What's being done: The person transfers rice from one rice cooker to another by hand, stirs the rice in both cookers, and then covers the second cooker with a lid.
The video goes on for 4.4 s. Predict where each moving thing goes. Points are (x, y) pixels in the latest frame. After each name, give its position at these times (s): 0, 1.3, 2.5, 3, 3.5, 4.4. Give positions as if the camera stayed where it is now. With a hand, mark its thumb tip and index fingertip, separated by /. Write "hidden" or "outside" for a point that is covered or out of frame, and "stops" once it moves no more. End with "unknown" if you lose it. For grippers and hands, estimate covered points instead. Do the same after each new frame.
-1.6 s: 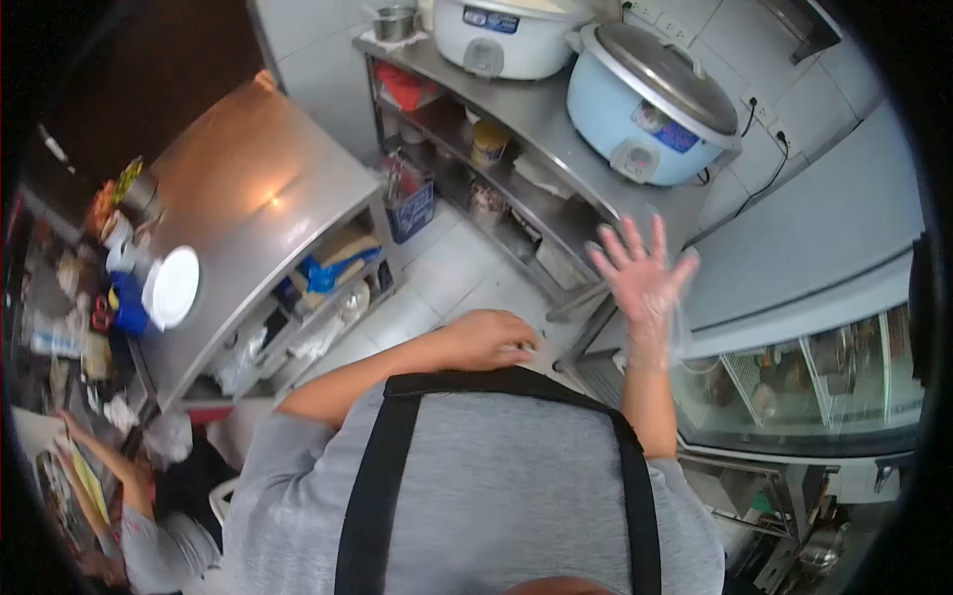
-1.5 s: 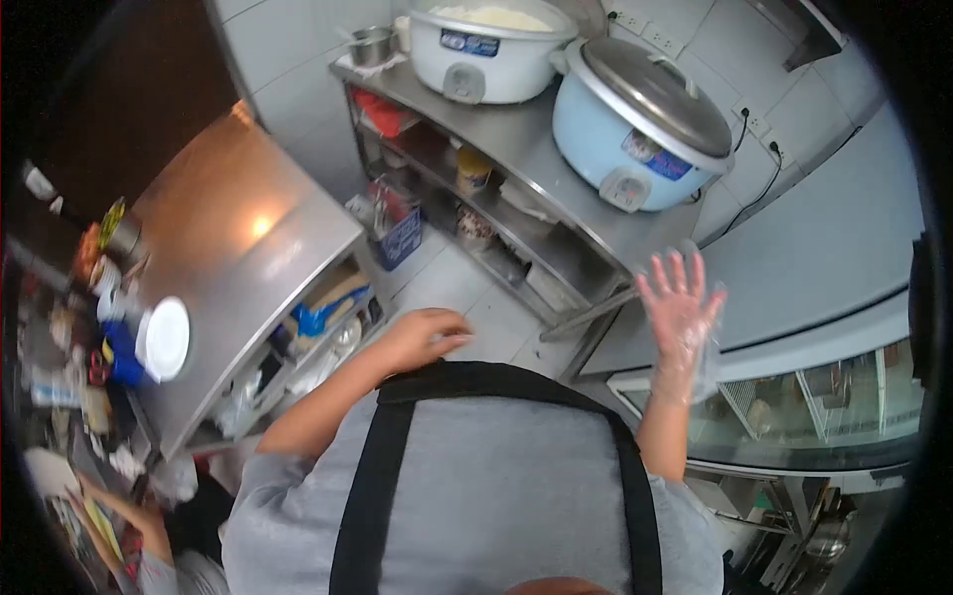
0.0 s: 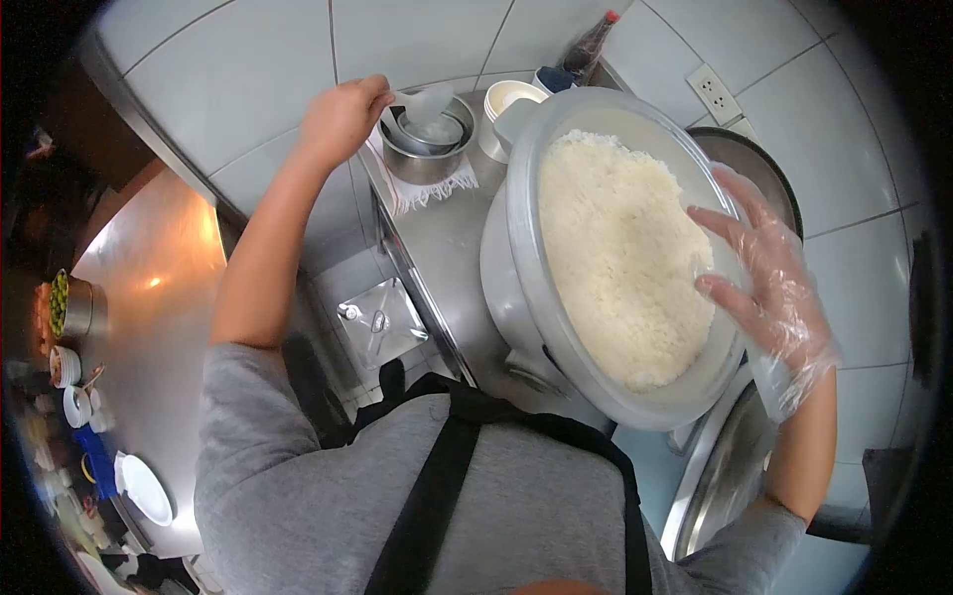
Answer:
white plastic rice paddle: (414, 103) (659, 147) (583, 236) (641, 204) (647, 152) (643, 244)
left hand: (389, 98)/(381, 89) (562, 117)/(557, 90) (552, 119)/(559, 98) stops
right hand: (698, 278)/(708, 216) (621, 133)/(633, 139) (571, 238)/(584, 232) (655, 198)/(658, 185) (617, 148)/(635, 156) (649, 234)/(652, 225)

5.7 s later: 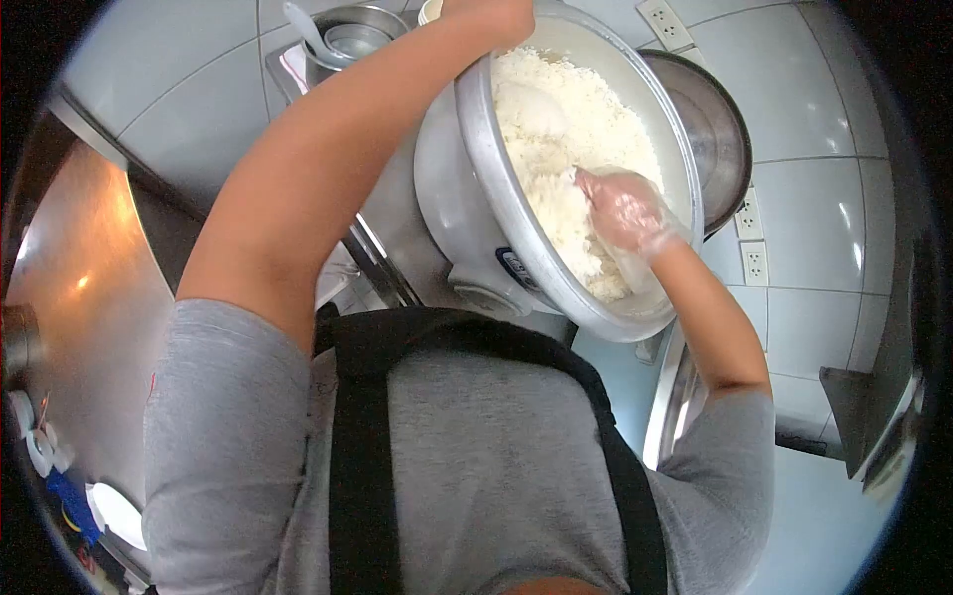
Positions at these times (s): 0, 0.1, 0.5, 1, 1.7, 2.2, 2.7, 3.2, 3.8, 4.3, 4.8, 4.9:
white plastic rice paddle: (578, 184) (589, 184) (672, 134) (642, 141) (649, 179) (678, 201) (674, 234) (646, 252) (679, 154) (644, 186) (638, 130) (650, 125)
left hand: (517, 8)/outside (564, 41)/(573, 21) (558, 324)/(558, 269) (568, 319)/(561, 268) (596, 339)/(600, 308) (597, 329)/(606, 301) (600, 328)/(610, 301) (606, 331)/(620, 304) (613, 315)/(615, 301) stops
right hand: (583, 196)/(578, 180) (604, 182)/(604, 158) (667, 122)/(670, 117) (634, 146)/(635, 142) (652, 183)/(661, 179) (679, 194)/(687, 197) (668, 231)/(672, 229) (644, 259)/(647, 252) (669, 149)/(672, 149) (638, 199)/(636, 193) (643, 155)/(643, 132) (656, 131)/(662, 112)

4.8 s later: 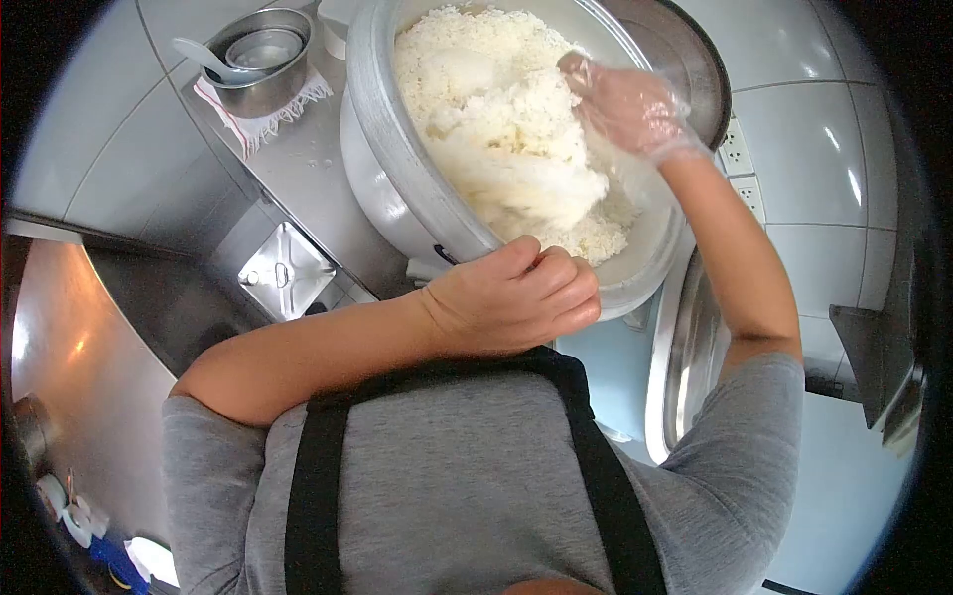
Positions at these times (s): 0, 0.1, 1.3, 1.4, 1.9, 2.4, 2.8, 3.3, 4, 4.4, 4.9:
white plastic rice paddle: (575, 77) (591, 69) (617, 195) (619, 174) (624, 39) (640, 169) (615, 203) (615, 132) (608, 52) (566, 70) (599, 74)
right hand: (585, 106)/(583, 78) (599, 74)/(603, 52) (607, 212)/(602, 203) (581, 239)/(575, 222) (621, 47)/(646, 40) (647, 162)/(652, 162) (625, 216)/(608, 201) (550, 204)/(539, 178) (598, 48)/(609, 48) (556, 72)/(565, 69) (550, 154)/(540, 142)

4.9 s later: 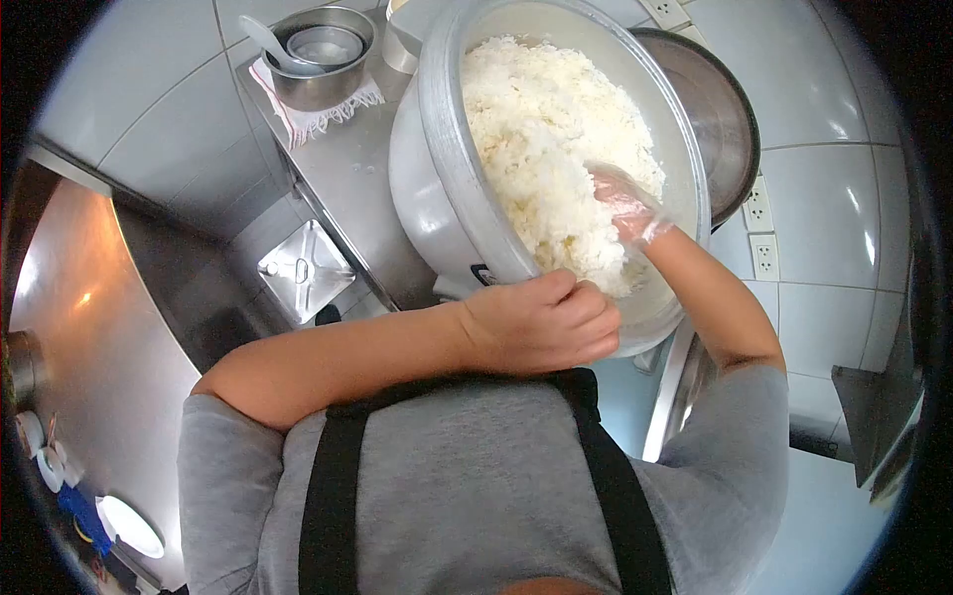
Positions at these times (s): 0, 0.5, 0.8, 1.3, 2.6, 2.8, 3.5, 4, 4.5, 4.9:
white plastic rice paddle: (637, 123) (670, 133) (623, 66) (588, 79) (591, 67) (566, 60) (548, 109) (687, 152) (641, 130) (617, 82)
left hand: (586, 339)/(580, 325) (557, 293)/(565, 268) (543, 288)/(533, 258) (535, 285)/(531, 258) (512, 224)/(510, 207) (511, 230)/(509, 212) (500, 222)/(501, 206) (532, 308)/(528, 277) (531, 330)/(521, 287) (534, 330)/(525, 285)
right hand: (583, 195)/(574, 182) (678, 131)/(690, 125) (613, 58)/(616, 58) (571, 73)/(582, 74) (580, 51)/(592, 51) (551, 44)/(561, 46) (536, 129)/(506, 97) (691, 146)/(696, 145) (648, 115)/(649, 116) (598, 68)/(600, 67)

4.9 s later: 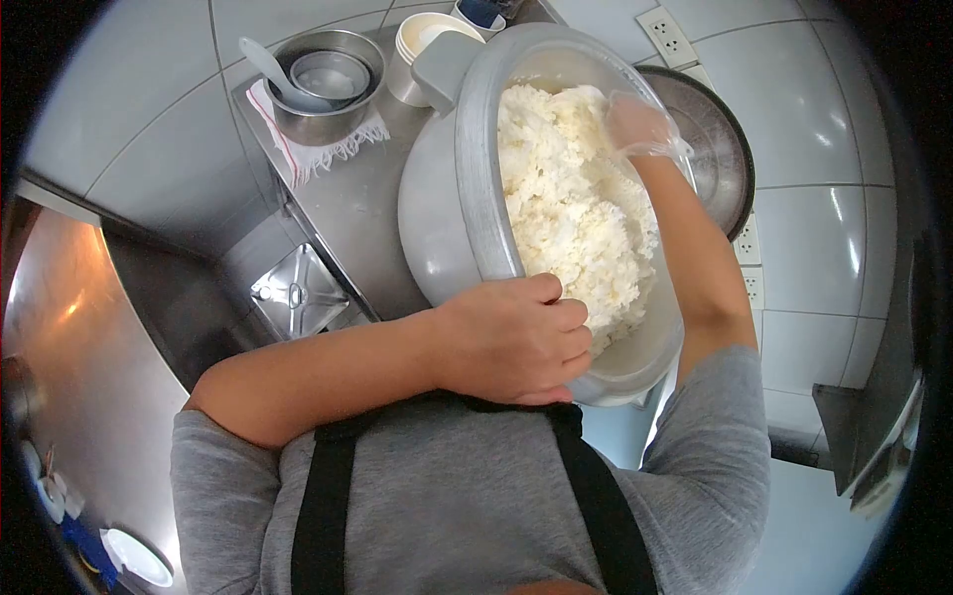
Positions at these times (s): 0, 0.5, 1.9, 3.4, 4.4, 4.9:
white plastic rice paddle: (628, 125) (560, 123) (657, 264) (656, 196) (618, 285) (685, 194)
left hand: (562, 398)/(557, 361) (556, 393)/(552, 358) (567, 409)/(575, 375) (577, 403)/(581, 372) (581, 404)/(583, 372) (582, 410)/(582, 374)
right hand: (612, 111)/(612, 108) (551, 132)/(528, 106) (656, 263)/(661, 263) (651, 188)/(658, 191) (604, 307)/(610, 298) (678, 199)/(684, 182)

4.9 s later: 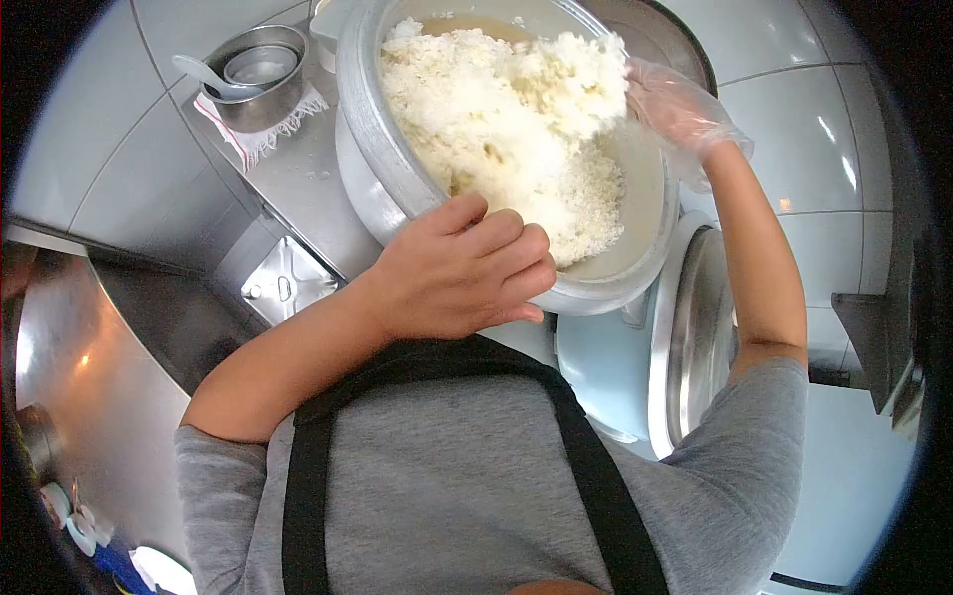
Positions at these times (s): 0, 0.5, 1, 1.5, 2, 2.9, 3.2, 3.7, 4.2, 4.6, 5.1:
white plastic rice paddle: (624, 83) (673, 50) (634, 154) (615, 182) (573, 207) (663, 159) (616, 159) (601, 190) (579, 215) (631, 55) (823, 259)
left hand: (534, 314)/(522, 270) (535, 311)/(522, 269) (533, 315)/(524, 270) (529, 311)/(521, 268) (530, 314)/(525, 269) (543, 318)/(537, 265) (538, 317)/(538, 266) (540, 313)/(534, 264) (540, 309)/(536, 262) (548, 317)/(541, 261) (539, 309)/(544, 265)
right hand: (615, 87)/(622, 73) (680, 61)/(687, 46) (634, 152)/(636, 147) (613, 188)/(616, 182) (580, 239)/(583, 232) (659, 149)/(666, 150) (615, 165)/(623, 166) (587, 194)/(592, 188) (567, 241)/(573, 233) (671, 74)/(691, 41) (813, 258)/(818, 246)

